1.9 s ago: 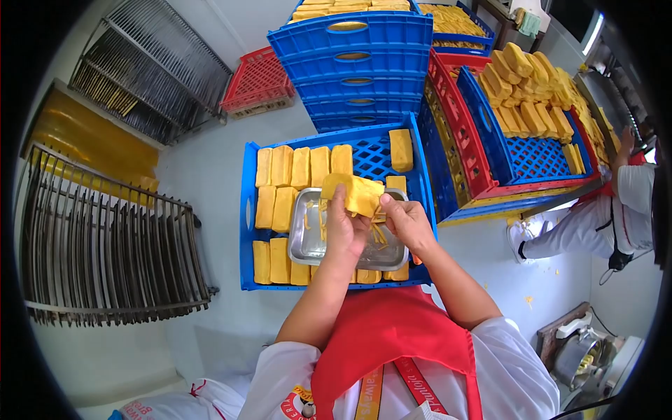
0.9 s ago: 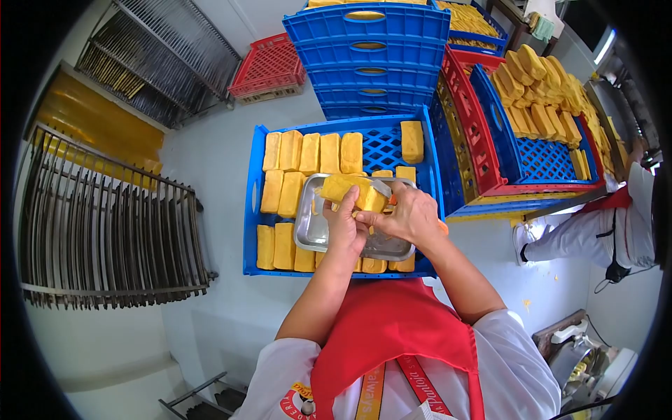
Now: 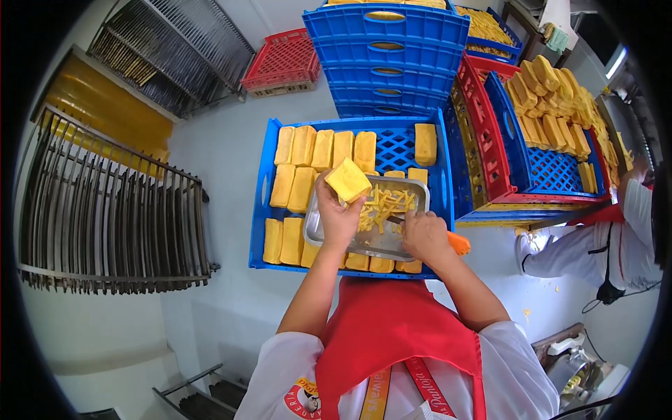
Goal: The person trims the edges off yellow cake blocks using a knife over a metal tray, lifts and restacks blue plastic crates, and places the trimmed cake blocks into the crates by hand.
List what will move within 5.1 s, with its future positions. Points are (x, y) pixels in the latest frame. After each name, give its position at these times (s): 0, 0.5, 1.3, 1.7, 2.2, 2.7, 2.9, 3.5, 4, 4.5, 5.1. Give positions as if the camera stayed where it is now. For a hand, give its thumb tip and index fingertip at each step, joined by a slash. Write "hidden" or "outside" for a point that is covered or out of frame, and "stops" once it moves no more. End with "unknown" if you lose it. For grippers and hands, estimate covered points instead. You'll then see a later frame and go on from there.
orange-handled knife: (433, 233) (448, 245) (453, 251) (437, 254) (425, 189) (430, 187) (427, 189) (430, 182) (427, 164) (418, 220) (378, 214)
metal tray: (366, 217) (366, 217) (366, 217) (371, 216) (354, 156) (357, 156) (356, 157) (352, 156) (350, 151) (345, 185) (319, 211)
yellow cake block: (348, 182) (402, 138) stops
yellow cake block: (364, 151) (364, 151) (379, 140) (380, 142) hidden hidden hidden hidden hidden (357, 149) (357, 149)
yellow cake block: (418, 176) (418, 176) (418, 176) (418, 176) (418, 176) (418, 176) (417, 195) (408, 202) (430, 218) (294, 213) (337, 211)
yellow cake block: (410, 266) (410, 266) (410, 266) (410, 266) (410, 266) (410, 266) (410, 266) (403, 253) (405, 241) stops
left hand: (365, 197)/(333, 170) (392, 132)/(367, 116) (386, 143)/(370, 125) (380, 149)/(370, 135) (333, 220)/(328, 216) (422, 229)/(412, 214) (428, 206)/(417, 189) (402, 204)/(388, 195) (413, 242)/(415, 235) (274, 212)/(293, 205) (317, 191)/(336, 200)
right hand: (404, 224)/(415, 224) (425, 233)/(433, 236) (435, 235)/(442, 241) (415, 244)/(427, 238) (406, 165)/(407, 171) (410, 166)/(410, 170) (408, 169)/(408, 173) (404, 163)/(406, 166) (403, 153)/(405, 159) (397, 209)/(400, 213) (346, 214)/(367, 203)

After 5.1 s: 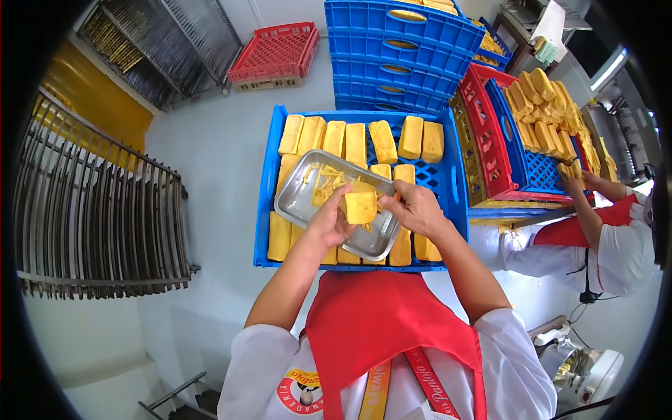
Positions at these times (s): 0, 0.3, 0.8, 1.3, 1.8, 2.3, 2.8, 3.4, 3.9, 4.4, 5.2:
orange-handled knife: (410, 206) (406, 198) (394, 209) (387, 230) (384, 222) (380, 222) (393, 225) (385, 233) (381, 228) (387, 245) (393, 223)
yellow cake block: (359, 204) (355, 208) (349, 208) (343, 200) (337, 203) (341, 201) (340, 202) (347, 205) (344, 199) (341, 203) (350, 208)
left hand: (345, 181)/(360, 192) (343, 183)/(361, 198) (332, 182)/(349, 199) (325, 188)/(342, 194) (335, 204)/(340, 199) (344, 205)/(349, 203) (330, 207)/(337, 187) (337, 208)/(346, 190) (335, 198)/(343, 196) (333, 194)/(345, 198) (337, 184)/(352, 197)
right hand: (380, 206)/(394, 195) (365, 237)/(383, 191) (351, 235)/(374, 199) (354, 209)/(365, 214) (374, 205)/(373, 219) (349, 221)/(377, 223) (377, 193)/(379, 213) (365, 199)/(370, 223) (357, 215)/(370, 234) (357, 211)/(365, 236) (358, 220)/(375, 223)

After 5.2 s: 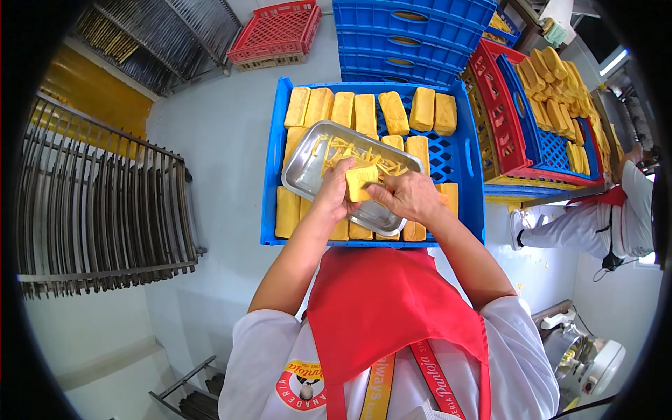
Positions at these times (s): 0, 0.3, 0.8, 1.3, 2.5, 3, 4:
orange-handled knife: (410, 195) (417, 188) (413, 192) (420, 193) (398, 193) (377, 194) (394, 184)
yellow cake block: (361, 182) (356, 176) (361, 176) (344, 170) (351, 175) (348, 169) (353, 182)
left hand: (350, 154)/(365, 167) (343, 153)/(358, 163) (349, 154)/(362, 163) (346, 179)/(339, 153) (369, 194)/(351, 165) (362, 185)/(335, 168) (358, 211)/(360, 170)
right hand: (372, 191)/(390, 195) (379, 180)/(396, 186) (368, 194)/(391, 197) (390, 193)/(411, 194) (360, 194)/(388, 195) (348, 192)/(371, 195) (364, 213)/(385, 183)

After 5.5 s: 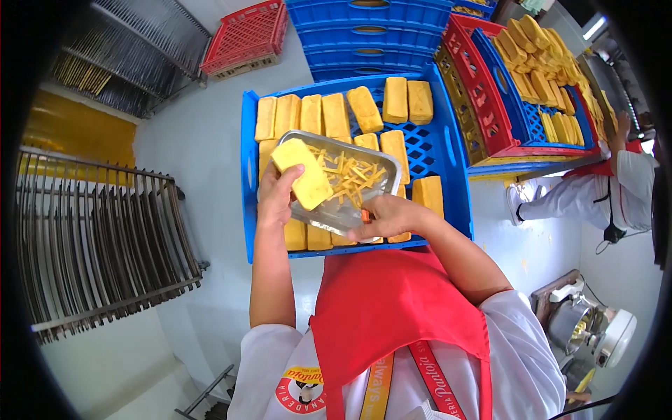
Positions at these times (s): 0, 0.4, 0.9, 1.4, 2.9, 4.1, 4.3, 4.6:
orange-handled knife: (366, 216) (453, 205) (447, 213) (399, 196) (377, 194) (375, 202) (383, 204) (379, 207)
yellow cake block: (301, 173) (427, 142) stops
yellow cake block: (395, 154) (395, 154) (407, 152) (342, 173) (327, 188) (327, 195) stops
left hand: (303, 165)/(297, 155) (410, 131)/(384, 119) (411, 140)/(388, 122) (349, 187)/(328, 161) (336, 199)/(314, 180) (304, 176)/(320, 177) (307, 177)/(323, 176) (309, 180)/(324, 176)
right hand: (348, 230)/(377, 225) (429, 210)/(437, 212) (422, 215)/(430, 219) (378, 171)/(382, 186) (353, 180)/(371, 193) (348, 194)/(365, 200) (347, 196)/(364, 200) (342, 203)/(368, 210)

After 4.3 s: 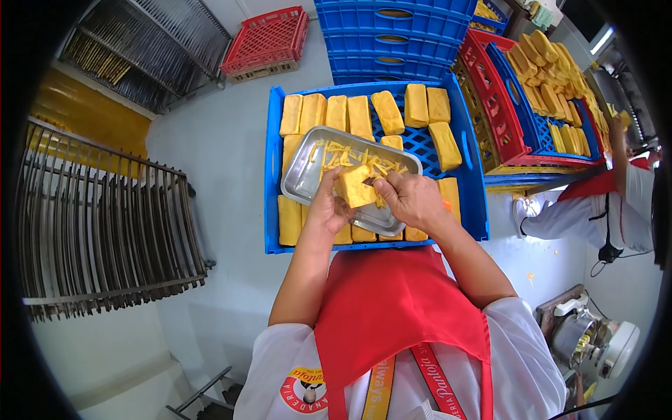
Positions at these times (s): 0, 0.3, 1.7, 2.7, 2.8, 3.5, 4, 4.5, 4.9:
orange-handled knife: (410, 194) (405, 198) (413, 187) (466, 205) (463, 205) (405, 181) (405, 199) (396, 188) (394, 191)
yellow cake block: (356, 186) (358, 186) (358, 171) (425, 157) stops
yellow cake block: (392, 143) (392, 143) (392, 143) (396, 150) (400, 147) (357, 171) (361, 180) (367, 180) (372, 173)
left hand: (336, 166)/(350, 169) (338, 168)/(351, 168) (354, 162)/(340, 143) (408, 145)/(390, 135) (407, 137)/(389, 121) (360, 189)/(344, 156) (360, 199)/(350, 167) (369, 198)/(355, 162) (375, 191)/(359, 156)
right hand: (377, 184)/(391, 191) (371, 191)/(393, 202) (393, 169)/(396, 186) (454, 180)/(454, 199) (450, 180)/(451, 200) (383, 171)/(399, 183) (369, 189)/(391, 202) (364, 202)/(394, 190) (365, 190)/(389, 198)

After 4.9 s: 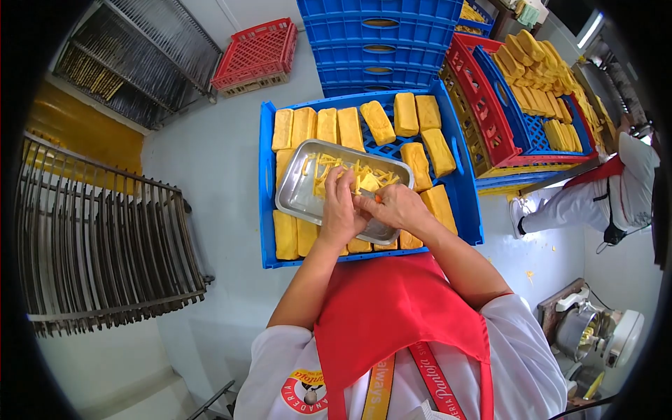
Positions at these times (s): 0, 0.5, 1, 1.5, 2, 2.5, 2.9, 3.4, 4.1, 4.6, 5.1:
orange-handled knife: (386, 202) (400, 204) (387, 202) (389, 235) (383, 206) (474, 215) (502, 212) (423, 201) (403, 191) (406, 190) (398, 182)
metal tray: (344, 191) (344, 191) (344, 191) (344, 191) (344, 191) (360, 183) (420, 160) (425, 155) stops
yellow cake block: (364, 185) (340, 185) (337, 182) (335, 185) (349, 189) (456, 159) (486, 158) (387, 167) (374, 158) (365, 156) (365, 156)
yellow cake block: hidden hidden hidden hidden hidden hidden (363, 174) (351, 164) (348, 162) (344, 183) (353, 182)
left hand: (368, 202)/(350, 169) (324, 169)/(334, 168) (321, 178)/(332, 170) (319, 189)/(327, 175) (353, 198)/(310, 175) (343, 218)/(352, 216) (384, 173)/(391, 174) (362, 187)/(345, 169) (357, 186)/(342, 159) (345, 175)/(338, 162) (360, 198)/(347, 172)
right hand: (358, 202)/(382, 208) (378, 194)/(389, 202) (372, 185)/(379, 200) (363, 183)/(368, 215) (361, 219)/(376, 177) (472, 170)/(465, 178) (504, 167)/(491, 173) (396, 170)/(397, 182) (384, 184)/(386, 176) (387, 183)/(391, 170) (381, 180)/(379, 172)

